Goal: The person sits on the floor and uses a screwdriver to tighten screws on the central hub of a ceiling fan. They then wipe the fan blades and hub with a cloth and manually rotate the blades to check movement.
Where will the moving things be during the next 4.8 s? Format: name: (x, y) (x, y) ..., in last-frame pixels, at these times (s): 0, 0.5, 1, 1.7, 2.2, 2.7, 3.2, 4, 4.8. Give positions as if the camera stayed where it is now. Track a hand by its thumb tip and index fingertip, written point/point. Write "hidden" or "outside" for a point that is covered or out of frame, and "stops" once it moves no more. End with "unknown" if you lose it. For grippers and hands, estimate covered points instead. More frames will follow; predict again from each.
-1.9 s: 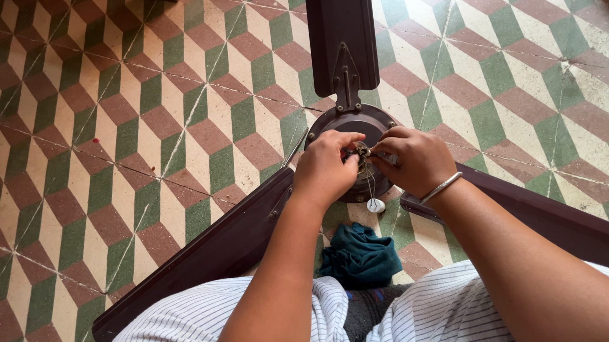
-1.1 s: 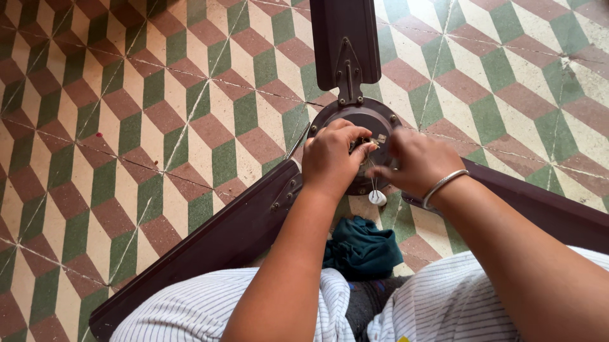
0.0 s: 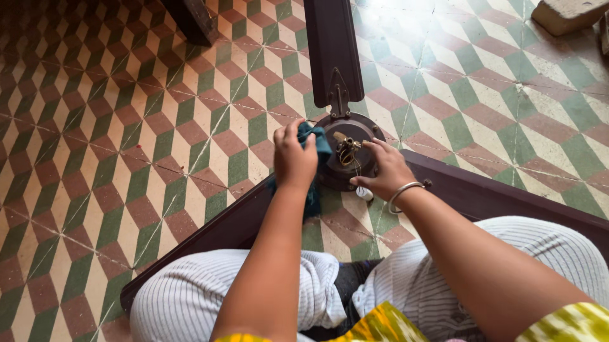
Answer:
teal cloth: (310, 161) (295, 170) (306, 187) (304, 166) (345, 192) (386, 225) (369, 224) (382, 218) (382, 218)
green-handled screwdriver: (290, 156) (290, 156) (290, 156) (290, 156) (290, 156) (290, 156) (282, 167) (293, 159) (321, 159)
left hand: (313, 134)/(300, 119) (332, 154)/(325, 139) (339, 180)/(334, 168) (332, 160)/(331, 139) (340, 183)/(328, 176) (275, 151)/(269, 156) (270, 177)/(269, 177) (289, 167)/(283, 158) (299, 156)/(297, 152)
right hand: (352, 181)/(367, 142) (350, 182)/(360, 136) (353, 182)/(359, 136) (350, 178)/(364, 129) (351, 167)/(371, 137) (367, 194)/(370, 185) (347, 198)/(350, 194) (345, 165)/(349, 124) (343, 166)/(343, 143)

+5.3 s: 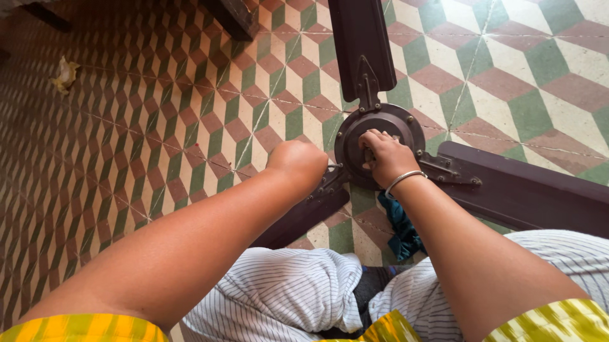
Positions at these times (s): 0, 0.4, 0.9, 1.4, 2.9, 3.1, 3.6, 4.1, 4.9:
green-handled screwdriver: (330, 165) (327, 166) (322, 167) (321, 173) (332, 185) (338, 185) (332, 185) (337, 183) (329, 185)
left hand: (305, 172)/(306, 173) (318, 175)/(318, 177) (303, 169)/(304, 167) (307, 183)/(305, 182) (315, 190)/(313, 188) (327, 196)/(318, 187) (310, 187)/(312, 182) (317, 193)/(318, 187) (310, 203)/(310, 206)
right hand: (367, 166)/(363, 146) (365, 167)/(363, 144) (365, 170)/(363, 137) (372, 165)/(364, 133) (380, 161)/(363, 135) (377, 160)/(362, 136) (375, 160)/(361, 135) stops

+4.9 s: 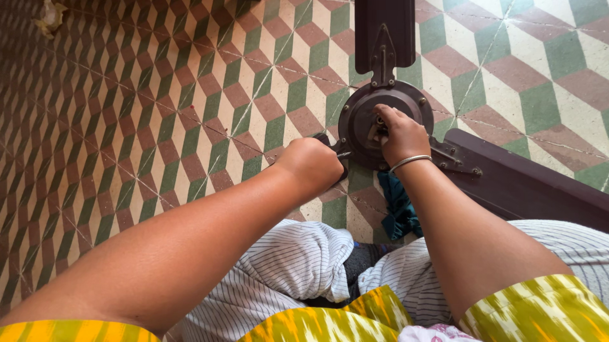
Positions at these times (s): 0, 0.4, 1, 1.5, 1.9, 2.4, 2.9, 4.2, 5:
green-handled screwdriver: (341, 155) (346, 154) (328, 159) (332, 159) (335, 160) (340, 161) (334, 161) (338, 148) (341, 148)
left hand: (318, 174)/(317, 178) (324, 176)/(323, 178) (310, 165)/(311, 154) (332, 163)/(334, 158) (333, 181)/(336, 178) (325, 170)/(325, 165) (325, 177)/(320, 172) (316, 147)/(320, 147) (314, 160)/(314, 164)

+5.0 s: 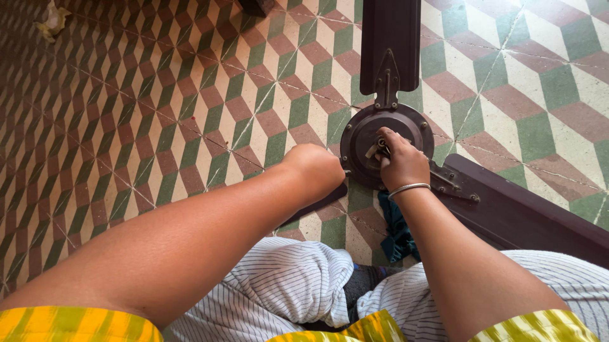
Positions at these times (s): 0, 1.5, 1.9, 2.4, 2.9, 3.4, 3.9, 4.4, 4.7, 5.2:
green-handled screwdriver: (345, 171) (374, 102) (377, 97) (391, 87) (407, 82) (403, 89) (404, 87) (416, 99) (421, 103) (426, 95)
left hand: (318, 182)/(318, 186) (350, 100)/(352, 97) (359, 93)/(362, 92) (384, 81)/(386, 69) (417, 75)/(420, 65) (409, 83)/(411, 72) (393, 88)/(393, 74) (405, 91)/(408, 81) (430, 84)/(431, 74) (452, 78)/(452, 68)
right hand: (381, 158)/(380, 132) (390, 161)/(381, 131) (399, 152)/(385, 127) (382, 141)/(401, 115) (385, 140)/(404, 113) (385, 140)/(405, 113) (387, 144)/(405, 120) stops

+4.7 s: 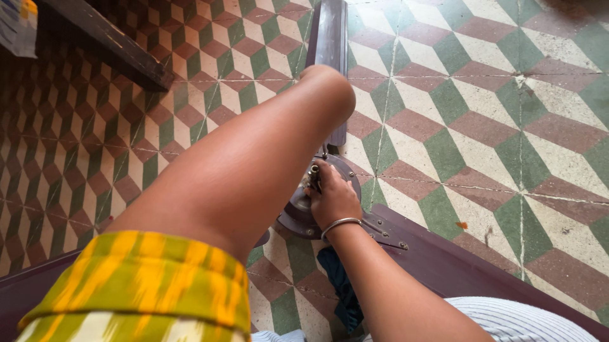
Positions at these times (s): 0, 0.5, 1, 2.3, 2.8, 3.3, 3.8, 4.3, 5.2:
dark brown three-blade ceiling fan: (314, 196) (312, 195) (312, 196) (306, 195) (301, 194) (314, 194) (259, 193) (259, 191) (257, 188)
green-handled screwdriver: (324, 148) (326, 139) (325, 136) (227, 167) (223, 225) (288, 224) (240, 224) (252, 215) (250, 220)
left hand: (324, 129)/(325, 117) (342, 118)/(342, 107) (340, 124)/(337, 114) (229, 188)/(220, 176) (232, 241)/(224, 239) (297, 239)/(287, 239) (263, 229)/(251, 237) (273, 219)/(261, 227) (262, 236)/(248, 232)
right hand: (308, 192)/(317, 163) (307, 191)/(316, 164) (308, 190)/(317, 165) (303, 190)/(314, 160) (358, 181)/(377, 175) (348, 186)/(374, 180) (283, 179)/(308, 167) (285, 220)/(290, 177) (296, 161)/(288, 118)

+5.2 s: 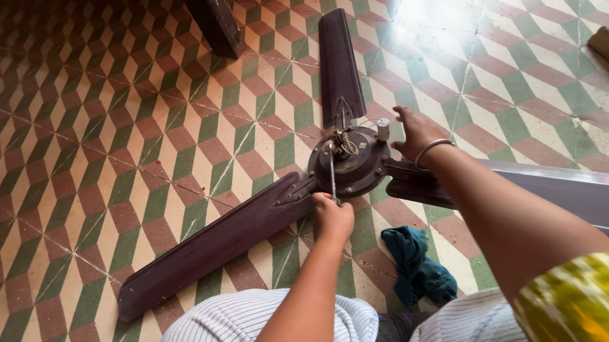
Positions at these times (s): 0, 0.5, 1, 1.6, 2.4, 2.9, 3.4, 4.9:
dark brown three-blade ceiling fan: (348, 161) (359, 154) (358, 161) (358, 161) (356, 162) (363, 163) (360, 161) (354, 166)
green-handled screwdriver: (334, 188) (335, 177) (368, 156) (374, 151) (387, 140) (383, 154) (388, 140) (321, 255)
left hand: (344, 203)/(328, 198) (332, 187)/(329, 172) (362, 157)/(345, 143) (363, 145)/(348, 145) (378, 137)/(372, 124) (365, 150)/(362, 148) (373, 152)/(374, 139) (431, 261)/(411, 236)
right hand: (392, 145)/(395, 108) (505, 173)/(491, 172) (492, 185)/(486, 184) (491, 189)/(484, 187) (490, 192)/(482, 192) (492, 194)/(485, 193) (487, 194)/(482, 193) (499, 188)/(492, 187)

